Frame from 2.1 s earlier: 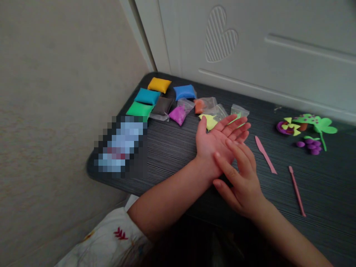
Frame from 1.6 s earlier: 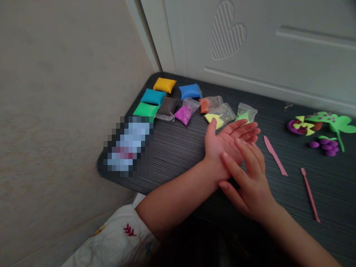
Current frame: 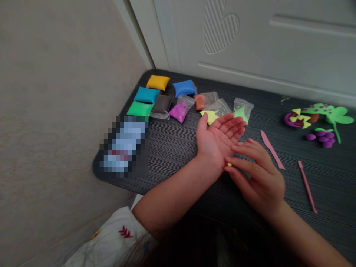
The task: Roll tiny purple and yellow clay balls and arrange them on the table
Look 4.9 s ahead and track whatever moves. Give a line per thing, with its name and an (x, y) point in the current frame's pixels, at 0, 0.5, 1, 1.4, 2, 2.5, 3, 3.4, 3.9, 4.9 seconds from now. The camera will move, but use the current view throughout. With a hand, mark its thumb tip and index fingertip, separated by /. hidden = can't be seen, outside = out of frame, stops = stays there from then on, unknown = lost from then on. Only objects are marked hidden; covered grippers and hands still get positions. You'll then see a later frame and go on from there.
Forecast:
tiny yellow clay ball: (229, 165) (240, 154) (229, 156) (225, 155) stops
tiny purple clay ball: hidden (221, 139) (221, 139) (222, 139) (220, 141) (219, 146) stops
left hand: (206, 114)/(231, 116) (209, 98)/(223, 109) (220, 133)/(222, 134) (221, 140)/(222, 138) (220, 143)/(220, 144) (219, 150)/(219, 148) (219, 148)/(218, 148) (218, 148)/(219, 147) (218, 148)/(220, 147) (221, 149)/(223, 145)
right hand: (228, 169)/(227, 162) (240, 160)/(238, 152) (231, 161)/(228, 154) (234, 160)/(231, 151) (236, 155)/(234, 146) (235, 156)/(234, 146) (234, 152)/(232, 147) (232, 153)/(230, 146) (235, 150)/(228, 143) (235, 153)/(232, 147)

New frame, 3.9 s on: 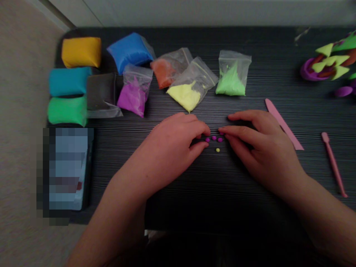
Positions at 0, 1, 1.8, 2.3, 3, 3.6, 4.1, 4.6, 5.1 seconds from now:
bag of purple clay: (134, 93) (134, 93) (134, 93) (134, 93) (146, 87) (240, 139) (246, 141) (252, 149) (255, 151)
left hand: (207, 144)/(209, 139) (211, 145)/(213, 136) (207, 145)/(211, 136) (186, 114)/(185, 105) (163, 97)/(141, 72) (219, 141)/(238, 123) (219, 142)/(239, 127) (229, 151)/(248, 137) (226, 149)/(247, 137)
right hand: (232, 140)/(221, 131) (233, 144)/(227, 136) (232, 147)/(228, 135) (229, 148)/(226, 139) (250, 143)/(240, 131) (267, 148)/(258, 140) (269, 145)/(253, 134) (260, 149)/(245, 138) (255, 150)/(247, 141)

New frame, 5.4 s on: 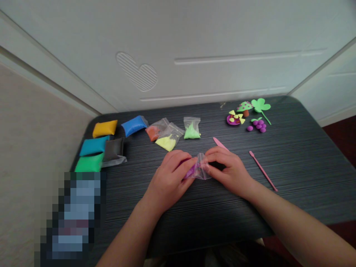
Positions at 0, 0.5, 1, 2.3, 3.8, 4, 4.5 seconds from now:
bag of purple clay: (196, 169) (183, 158) (143, 150) (129, 154) stops
tiny purple clay ball: (195, 166) (195, 166) (195, 166) (210, 166) hidden hidden hidden
left hand: (192, 172)/(197, 162) (179, 163)/(182, 152) (151, 152)/(146, 142) (203, 173)/(204, 169) unknown
right hand: (205, 168)/(202, 165) (225, 151)/(227, 156) (209, 165)/(205, 161) (212, 173)/(206, 166) unknown

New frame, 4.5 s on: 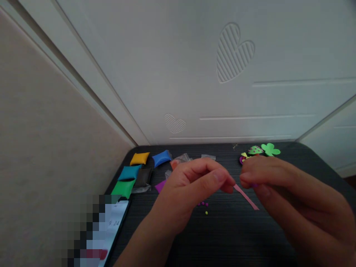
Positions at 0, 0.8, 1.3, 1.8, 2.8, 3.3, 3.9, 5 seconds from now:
tiny purple clay ball: (254, 185) (267, 181) (268, 162) (263, 161) (207, 181) (189, 188) hidden (180, 197)
left hand: (222, 173)/(233, 185) (194, 154)/(203, 164) (106, 136)/(114, 144) (122, 135)/(131, 145) (179, 148)/(202, 141) (158, 147)/(182, 139) (158, 148)/(184, 141) (151, 147)/(176, 139)
right hand: (255, 188)/(244, 182) (268, 185)/(261, 186) (268, 170)/(259, 155) (262, 166)/(256, 156) (211, 198)/(197, 187) (201, 211)/(187, 186) (196, 228)/(180, 194) (197, 226)/(185, 197)

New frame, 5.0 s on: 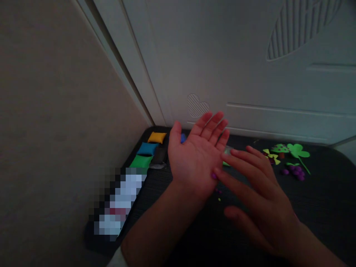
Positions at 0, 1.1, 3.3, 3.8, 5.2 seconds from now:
tiny purple clay ball: (214, 175) (272, 169) (269, 147) hidden (206, 126)
left hand: (182, 121)/(212, 116) (246, 131)/(262, 138) (224, 143)/(237, 149) (252, 138)/(263, 144) (205, 127)/(214, 129)
right hand: (225, 206)/(215, 176) (262, 175)/(273, 168) (265, 155)/(265, 145) (249, 148)/(244, 137) (206, 189)/(222, 139)

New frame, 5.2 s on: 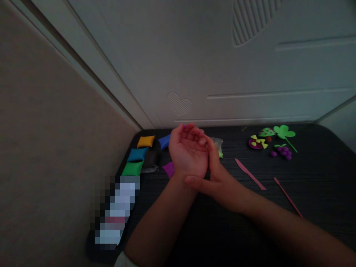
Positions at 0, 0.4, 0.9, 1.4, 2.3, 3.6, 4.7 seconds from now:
tiny purple clay ball: (183, 125) (181, 122) (205, 128) (232, 136) (221, 131) (225, 130) (221, 183)
left hand: (184, 125)/(190, 126) (182, 123)/(189, 121) (225, 134)/(234, 136) (224, 132)/(237, 135) (219, 126)/(224, 134) (223, 125)/(234, 134) (205, 178)/(209, 172)
right hand: (188, 188)/(203, 135) (197, 187)/(201, 134) (229, 141)/(221, 128) (231, 141)/(232, 135) (233, 143)/(232, 128) (241, 144)/(236, 126) (225, 188)/(220, 182)

